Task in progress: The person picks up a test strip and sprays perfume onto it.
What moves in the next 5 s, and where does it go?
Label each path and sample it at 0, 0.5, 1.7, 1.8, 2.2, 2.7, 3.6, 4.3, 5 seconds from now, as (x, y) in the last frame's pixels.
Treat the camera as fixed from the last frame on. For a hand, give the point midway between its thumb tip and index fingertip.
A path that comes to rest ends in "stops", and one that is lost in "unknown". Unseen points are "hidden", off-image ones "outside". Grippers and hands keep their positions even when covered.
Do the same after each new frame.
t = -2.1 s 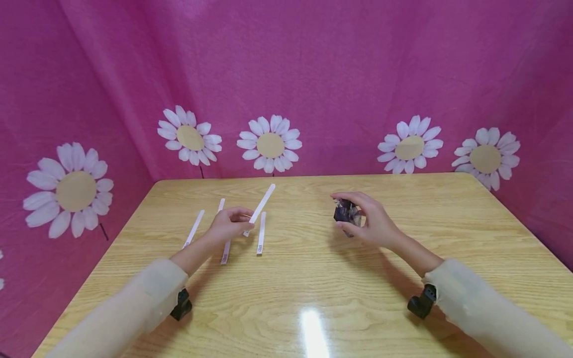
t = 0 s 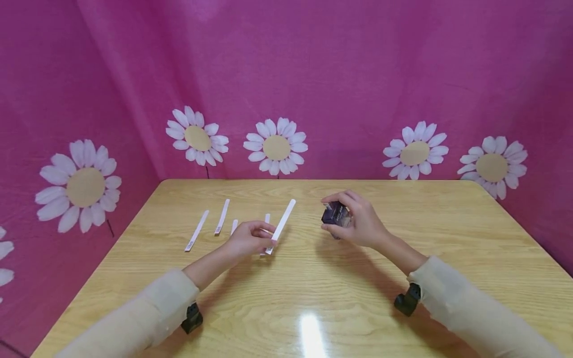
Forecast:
white paper test strip: (281, 225) (270, 220) (255, 216) stops
white paper test strip: (267, 221) (267, 221) (267, 221) (267, 221) (267, 221) (267, 221) (278, 231) (278, 232) (282, 234)
dark glass perfume bottle: (338, 217) (343, 216) (357, 222) (358, 222) (359, 223) (359, 224) (365, 227) stops
left hand: (280, 235) (270, 231) (254, 219) (254, 220) (254, 222) (256, 230) (274, 238) (265, 236) (268, 238)
right hand: (324, 212) (332, 211) (345, 216) (345, 217) (346, 217) (347, 219) (352, 222) stops

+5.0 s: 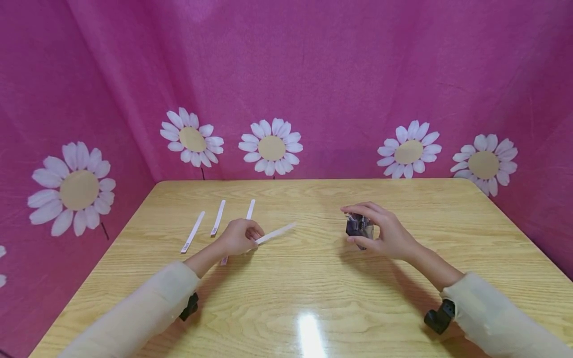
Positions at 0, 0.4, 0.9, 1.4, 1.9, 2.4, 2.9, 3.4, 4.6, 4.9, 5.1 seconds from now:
white paper test strip: (274, 234) (276, 228) (270, 221) (270, 221) (275, 220) (277, 220) (275, 223) (273, 224) (261, 234) stops
dark glass perfume bottle: (360, 228) (358, 227) (356, 225) (352, 220) (343, 215) (337, 214) (333, 212) (335, 210) (350, 216) stops
left hand: (264, 238) (268, 234) (266, 230) (268, 231) (274, 231) (276, 232) (275, 234) (274, 235) (264, 243) stops
right hand: (347, 222) (345, 222) (343, 220) (339, 214) (332, 211) (324, 210) (320, 208) (322, 206) (340, 208) stops

